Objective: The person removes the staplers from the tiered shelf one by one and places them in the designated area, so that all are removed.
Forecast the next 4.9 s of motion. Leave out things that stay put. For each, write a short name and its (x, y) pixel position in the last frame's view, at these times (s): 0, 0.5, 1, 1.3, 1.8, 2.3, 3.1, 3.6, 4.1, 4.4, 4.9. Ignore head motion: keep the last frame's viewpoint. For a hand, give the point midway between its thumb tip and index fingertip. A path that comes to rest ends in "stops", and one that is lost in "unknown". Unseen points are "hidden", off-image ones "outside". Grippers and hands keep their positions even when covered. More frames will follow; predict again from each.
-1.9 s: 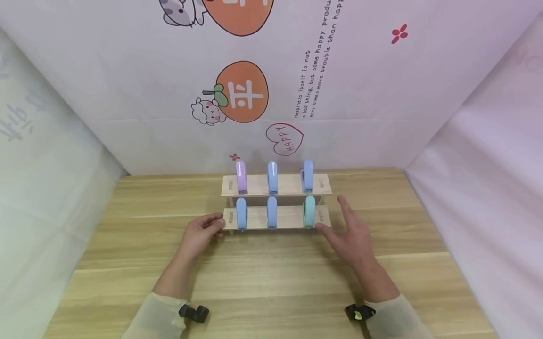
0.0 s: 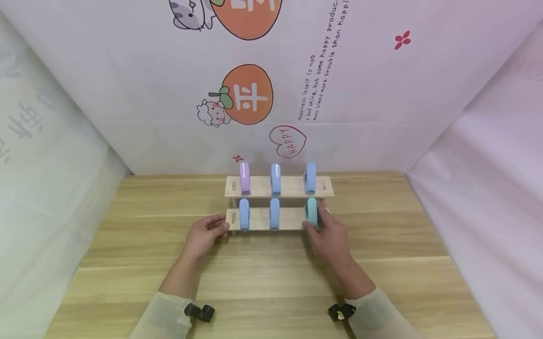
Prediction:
mint green stapler: (312, 212) (311, 213) (317, 213) (320, 213) (326, 212) (332, 212) (343, 211) (346, 212) (349, 210) stops
right hand: (316, 212) (318, 213) (323, 213) (327, 212) (334, 212) (340, 212) (352, 212) (355, 211) (357, 210) stops

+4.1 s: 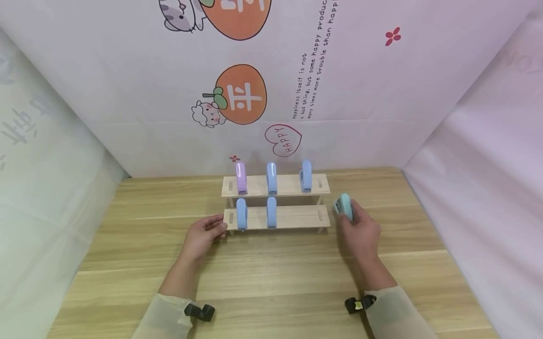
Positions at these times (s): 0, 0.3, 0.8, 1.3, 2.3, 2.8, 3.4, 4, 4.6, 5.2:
right hand: (353, 207) (355, 206) (356, 205) (357, 205) (355, 206) (355, 206) (359, 201) (355, 194) (343, 195) (332, 199)

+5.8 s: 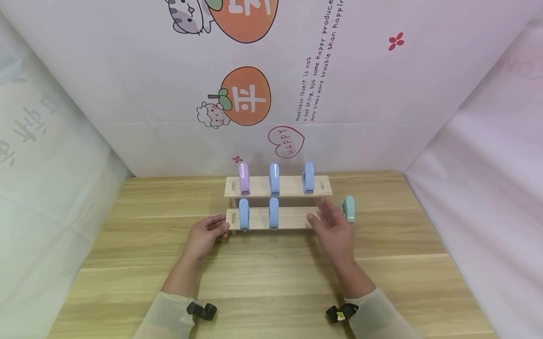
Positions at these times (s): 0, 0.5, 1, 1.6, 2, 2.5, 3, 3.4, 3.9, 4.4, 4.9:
right hand: (322, 207) (313, 211) (305, 212) (297, 213) (291, 214) (285, 214) (279, 213) (277, 212) (278, 212) (280, 214) (284, 214)

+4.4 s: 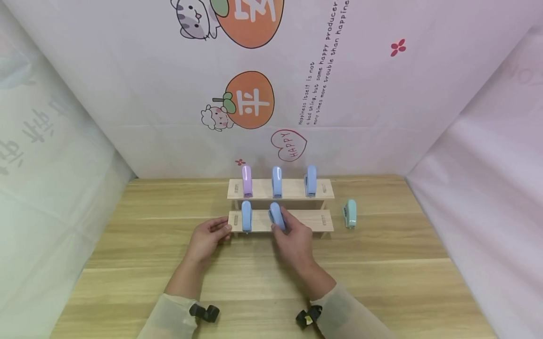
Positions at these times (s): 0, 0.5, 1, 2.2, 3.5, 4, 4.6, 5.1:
light blue stapler: (277, 216) (281, 216) (286, 216) (306, 216) (322, 216) (329, 216) (334, 217) (341, 216)
right hand: (282, 216) (286, 216) (292, 216) (312, 216) (327, 216) (337, 217) (342, 218) (348, 216)

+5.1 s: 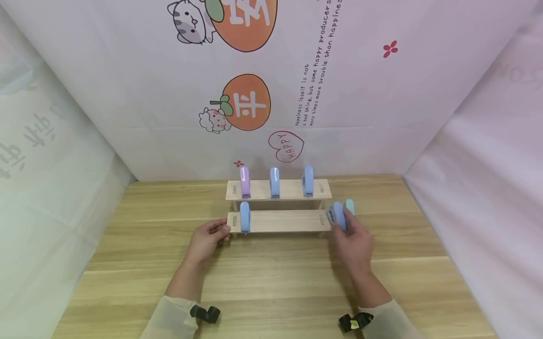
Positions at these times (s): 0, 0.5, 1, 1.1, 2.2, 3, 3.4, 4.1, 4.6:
light blue stapler: (338, 216) (344, 215) (352, 212) (353, 213) (364, 211) stops
right hand: (345, 216) (352, 215) (360, 214) (361, 213) (371, 211) stops

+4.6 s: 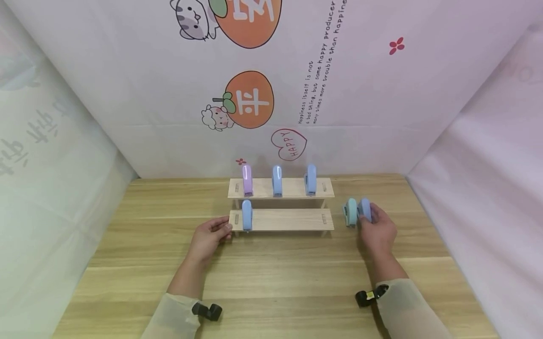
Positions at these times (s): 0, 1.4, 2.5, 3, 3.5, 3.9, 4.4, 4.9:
right hand: (372, 210) (378, 204) (360, 206) (351, 207) (340, 208) (334, 209) (328, 209) (319, 211)

